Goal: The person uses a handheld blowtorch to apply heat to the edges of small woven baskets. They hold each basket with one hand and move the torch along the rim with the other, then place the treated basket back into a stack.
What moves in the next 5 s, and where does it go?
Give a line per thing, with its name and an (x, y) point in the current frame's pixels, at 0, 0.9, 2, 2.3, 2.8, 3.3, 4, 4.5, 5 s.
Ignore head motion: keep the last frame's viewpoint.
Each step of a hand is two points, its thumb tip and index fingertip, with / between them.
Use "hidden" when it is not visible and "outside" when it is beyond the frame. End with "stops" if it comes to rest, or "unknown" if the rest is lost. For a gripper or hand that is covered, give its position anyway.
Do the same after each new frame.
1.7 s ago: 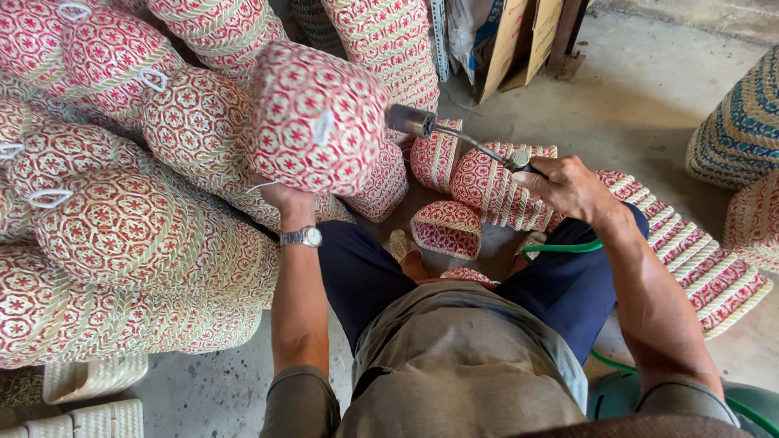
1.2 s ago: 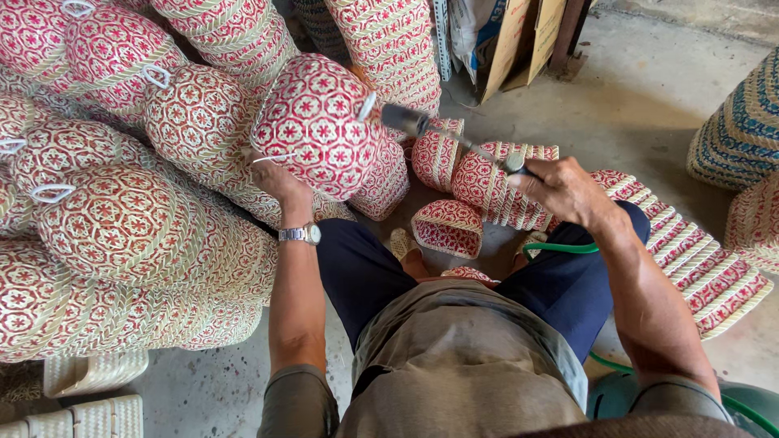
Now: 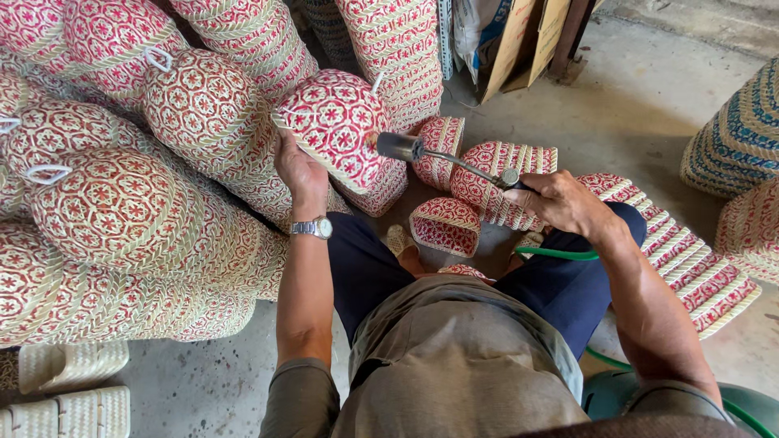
handheld gas blowtorch with green hose: (470, 167) (478, 167) (468, 110) (483, 94) (480, 114) (430, 158) (409, 156) (444, 169) (444, 167)
small red-patterned woven basket: (331, 127) (323, 110) (376, 137) (414, 138) (444, 188) (399, 136) (352, 121) (327, 116) (358, 121)
left hand: (279, 132)/(284, 114) (273, 128)/(282, 109) (415, 195)/(427, 178) (463, 198)/(473, 181) (391, 163)/(385, 168) (370, 182)/(367, 169) (362, 183)/(325, 170) (350, 178)/(313, 171) (366, 181)/(331, 170)
right hand: (511, 195)/(528, 198) (511, 190)/(521, 193) (473, 158)/(498, 155) (477, 152)/(496, 153) (496, 163)/(514, 152) (457, 189)/(475, 189) (434, 181)/(452, 182) (468, 206)/(486, 206) (468, 199)/(483, 198)

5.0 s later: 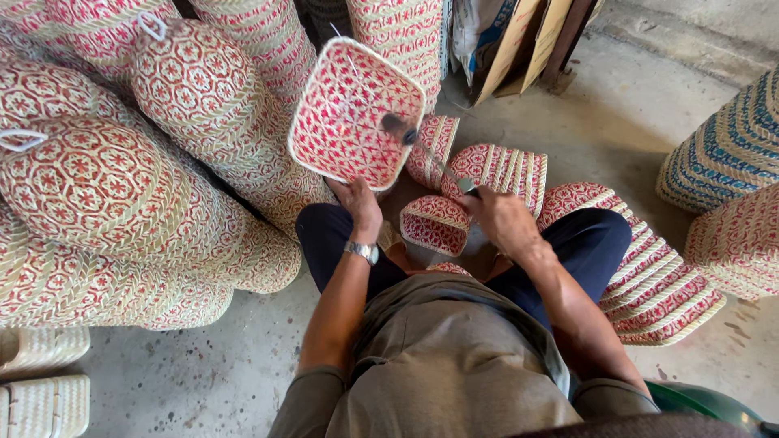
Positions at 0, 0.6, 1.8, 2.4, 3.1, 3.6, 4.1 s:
handheld gas blowtorch with green hose: (443, 167) (471, 164) (530, 107) (508, 105) (465, 138) (504, 150) (509, 149)
small red-patterned woven basket: (357, 114) (344, 105) (431, 156) (435, 158) (412, 140) (375, 143) (336, 110)
left hand: (360, 176)/(324, 162) (340, 169)/(310, 150) (374, 167)/(371, 156) (434, 225)/(451, 208) (396, 200)/(403, 195) (344, 162)/(348, 158) (265, 144)/(284, 121)
right hand: (466, 201)/(479, 201) (493, 196)/(507, 204) (500, 163)/(532, 172) (494, 159)/(514, 166) (484, 178)/(500, 182) (541, 185)/(550, 210) (543, 181)/(548, 206)

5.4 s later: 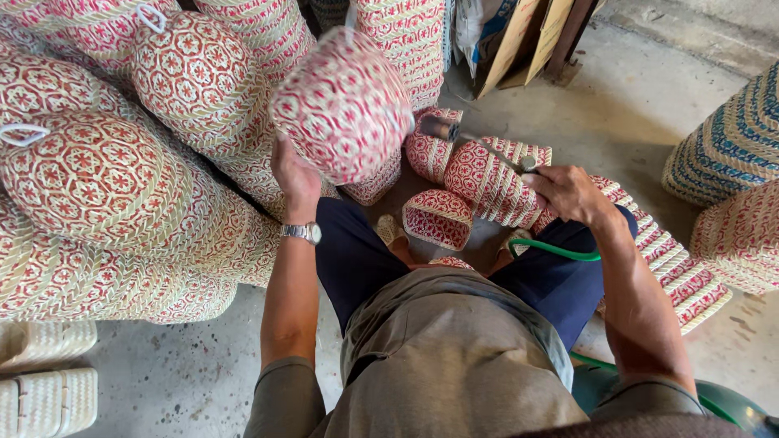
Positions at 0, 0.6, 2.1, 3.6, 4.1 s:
handheld gas blowtorch with green hose: (494, 151) (515, 80) (553, 65) (505, 104) (505, 118)
small red-patterned woven basket: (342, 107) (346, 110) (347, 117) (346, 90) hidden
small red-patterned woven basket: (437, 219) (437, 219) (437, 219) (418, 64) (409, 46)
left hand: (281, 133)/(283, 118) (298, 132)/(299, 126) (356, 137)/(315, 114) (360, 118)/(366, 136) (305, 98)/(314, 108)
right hand: (525, 178)/(539, 198) (534, 121)/(534, 144) (554, 103)/(544, 115) (531, 135)/(536, 158) (540, 152)/(549, 173)

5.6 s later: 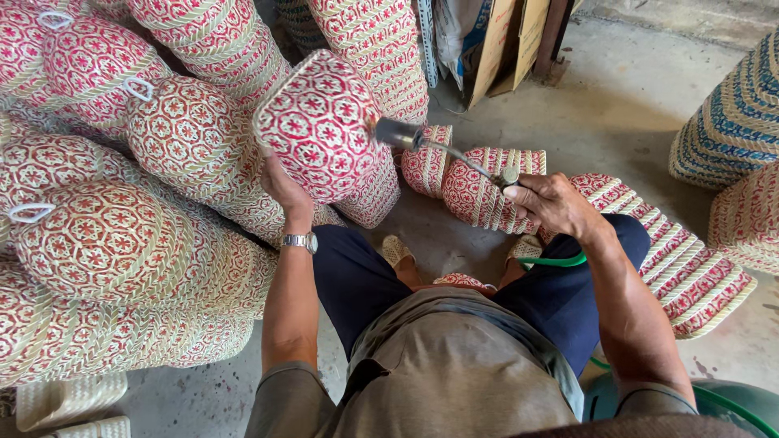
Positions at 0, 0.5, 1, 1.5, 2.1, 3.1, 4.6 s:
handheld gas blowtorch with green hose: (467, 159) (440, 159) (468, 170) (469, 124) (492, 123) (473, 124) (462, 104)
small red-patterned woven basket: (316, 127) (345, 139) (320, 130) (353, 145) (350, 141) (336, 129) (429, 208)
left hand: (266, 154)/(277, 140) (300, 144)/(312, 133) (271, 153)/(290, 134) (315, 144)/(328, 139) (295, 150)/(305, 138) (369, 182)/(373, 171) (379, 214)/(377, 225)
right hand: (506, 189)/(520, 205) (480, 189)/(496, 193) (505, 195)/(520, 211) (504, 156)/(516, 166) (525, 146)/(538, 166) (499, 156)/(520, 158) (482, 150)/(496, 159)

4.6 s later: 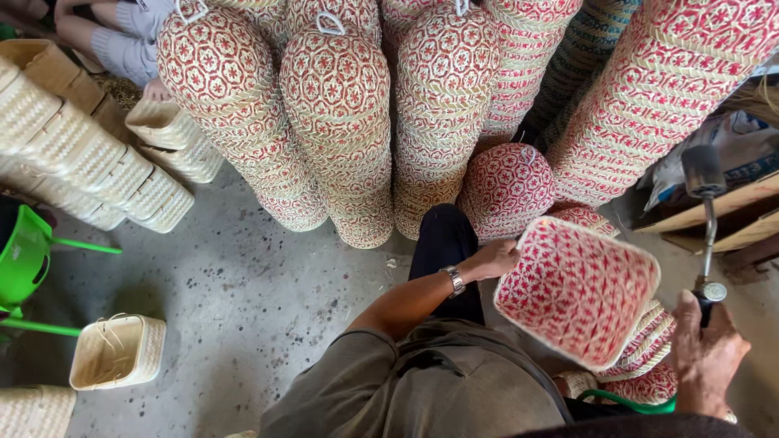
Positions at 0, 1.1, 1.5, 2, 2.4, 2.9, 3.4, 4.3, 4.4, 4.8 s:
handheld gas blowtorch with green hose: (708, 246) (593, 237) (612, 286) (667, 274) (658, 280) (696, 280) (646, 254) outside outside outside
small red-patterned woven basket: (577, 292) (591, 178) (568, 153) (566, 166) (589, 188) (603, 205) (614, 222) (537, 150) (536, 151) (637, 206)
left hand: (520, 255)/(510, 261) (534, 213)/(525, 191) (521, 196)/(507, 186) (521, 210)/(509, 191) (536, 225)/(529, 205) (544, 225)/(541, 213) (550, 229)/(551, 224) (512, 202)/(513, 197) (523, 210)/(523, 206) (550, 190)/(549, 187)
right hand: (687, 298)/(688, 315) (603, 283)/(614, 291) (622, 334)/(639, 338) (661, 325)/(677, 344) (658, 325)/(674, 342) (680, 334)/(692, 353) (644, 307)/(655, 319) (763, 388)/(746, 390) outside outside

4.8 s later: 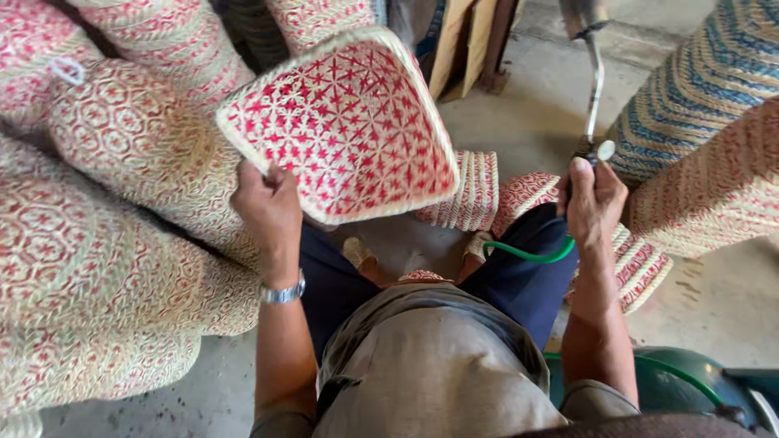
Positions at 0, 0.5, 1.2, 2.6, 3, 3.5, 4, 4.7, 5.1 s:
handheld gas blowtorch with green hose: (594, 103) (563, 99) (524, 92) (438, 155) (402, 157) (405, 155) (483, 144) (484, 140) (470, 156)
small red-patterned woven basket: (341, 127) (374, 140) (404, 132) (351, 123) (367, 135) (370, 133) (346, 155) (311, 135) (300, 117)
left hand: (276, 168)/(272, 167) (295, 148)/(284, 125) (365, 201)/(304, 169) (338, 188)/(314, 161) (347, 194)/(326, 168) (344, 188)/(321, 158) (285, 176)/(278, 161) (263, 135)/(260, 147) (324, 172)/(329, 174)
right hand: (581, 156)/(569, 179) (524, 152)/(525, 159) (484, 124)/(488, 136) (455, 193)/(470, 194) (427, 196)/(439, 190) (425, 196)/(437, 192) (502, 185)/(513, 210) (521, 177)/(528, 204) (504, 186)/(516, 211)

